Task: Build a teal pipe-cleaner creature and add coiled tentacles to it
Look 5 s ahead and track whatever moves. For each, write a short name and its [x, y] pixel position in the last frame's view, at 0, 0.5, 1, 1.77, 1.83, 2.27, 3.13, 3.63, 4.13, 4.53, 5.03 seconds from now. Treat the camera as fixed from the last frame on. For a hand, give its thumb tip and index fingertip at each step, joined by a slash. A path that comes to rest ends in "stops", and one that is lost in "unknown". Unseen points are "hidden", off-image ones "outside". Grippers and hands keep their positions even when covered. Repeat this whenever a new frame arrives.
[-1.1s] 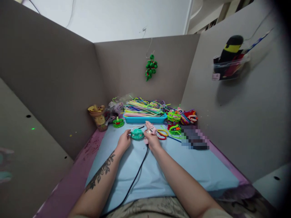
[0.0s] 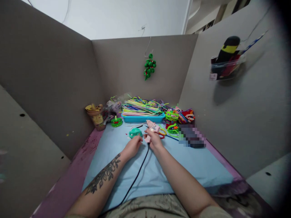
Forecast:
pink hot glue gun: [152, 128] [144, 129] [143, 131] [140, 134] [140, 134] [140, 134] stops
left hand: [141, 143]/[142, 142] [132, 133]/[129, 132] [129, 130]/[129, 131] [128, 130]/[127, 130] [128, 131]/[127, 130] [128, 132]/[127, 129] [128, 131]/[127, 129] [127, 130]/[127, 132] [135, 137]/[135, 138] [137, 137]/[136, 141] [137, 137]/[136, 141]
right hand: [146, 129]/[148, 128] [138, 135]/[140, 134] [137, 137]/[138, 136] [135, 141]/[137, 141] [135, 141]/[136, 141] [136, 141]/[136, 138] stops

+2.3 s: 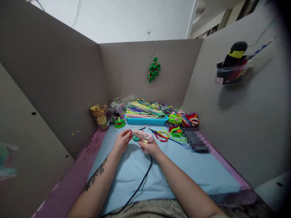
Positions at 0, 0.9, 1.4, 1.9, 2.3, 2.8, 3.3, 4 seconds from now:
pink hot glue gun: [143, 136] [144, 135] [144, 136] [144, 137] [144, 138] [145, 137] [149, 137] [154, 137]
left hand: [131, 133]/[130, 131] [131, 132]/[130, 130] [131, 132]/[130, 133] [138, 139]/[137, 140] [140, 139]/[139, 142] [140, 139]/[139, 143] [136, 138]/[137, 141] [132, 135]/[133, 138]

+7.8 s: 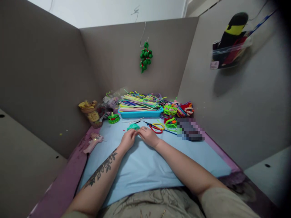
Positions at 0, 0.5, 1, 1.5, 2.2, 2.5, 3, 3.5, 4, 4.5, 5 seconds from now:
left hand: [136, 133]/[138, 135] [136, 133]/[138, 135] [136, 132]/[137, 137] [132, 131]/[135, 132] [129, 135]/[130, 123] stops

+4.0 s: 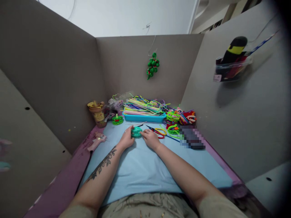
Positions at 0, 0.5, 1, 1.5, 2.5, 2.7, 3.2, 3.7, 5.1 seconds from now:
bundle of pastel pipe cleaners: [143, 105] [143, 105] [143, 105] [143, 105] [143, 105] [143, 105] [143, 105] [143, 105] [143, 99]
left hand: [132, 138]/[134, 126] [132, 138]/[134, 126] [132, 138]/[133, 126] [131, 132]/[131, 124] [131, 131]/[132, 124] [132, 131]/[132, 124] [126, 127]/[119, 118] [129, 127]/[123, 118] [127, 125]/[123, 125]
right hand: [144, 135]/[139, 133] [142, 136]/[139, 133] [142, 136]/[139, 133] [143, 136]/[139, 132] [142, 136]/[139, 133] [142, 136]/[138, 132] [141, 136]/[142, 138] [144, 137]/[146, 141] [148, 105]/[145, 103]

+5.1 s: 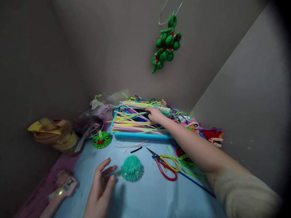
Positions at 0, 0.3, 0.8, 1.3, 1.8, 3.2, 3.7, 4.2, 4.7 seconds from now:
pale pink pipe cleaner: hidden hidden hidden hidden hidden [138, 101] [140, 91] [134, 149] [138, 186]
left hand: [114, 173]/[109, 160] [114, 175]/[110, 161] [118, 178]/[120, 169] [118, 179]/[120, 170] [117, 177]/[120, 170] [119, 181]/[121, 173] [119, 181]/[122, 173] [110, 176]/[110, 164] [130, 196]/[128, 191]
right hand: [150, 114]/[145, 110] [150, 114]/[146, 112] [141, 116]/[139, 112] [140, 120]/[137, 112] [140, 119]/[138, 116] [141, 105]/[142, 106] [142, 97]/[142, 101] [141, 148]/[136, 149] [151, 185]/[146, 177]

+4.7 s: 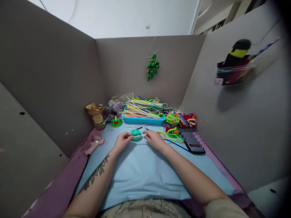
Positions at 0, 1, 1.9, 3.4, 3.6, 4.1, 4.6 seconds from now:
pale pink pipe cleaner: [138, 136] [138, 135] [120, 145] [119, 150] stops
left hand: [134, 137]/[133, 139] [132, 136]/[136, 138] [141, 140]/[141, 140] stops
right hand: [145, 136]/[143, 134] [144, 139]/[141, 133] [145, 138]/[143, 136] [142, 139]/[144, 141] [143, 138]/[144, 139] [143, 139]/[141, 139] [143, 141]/[140, 142]

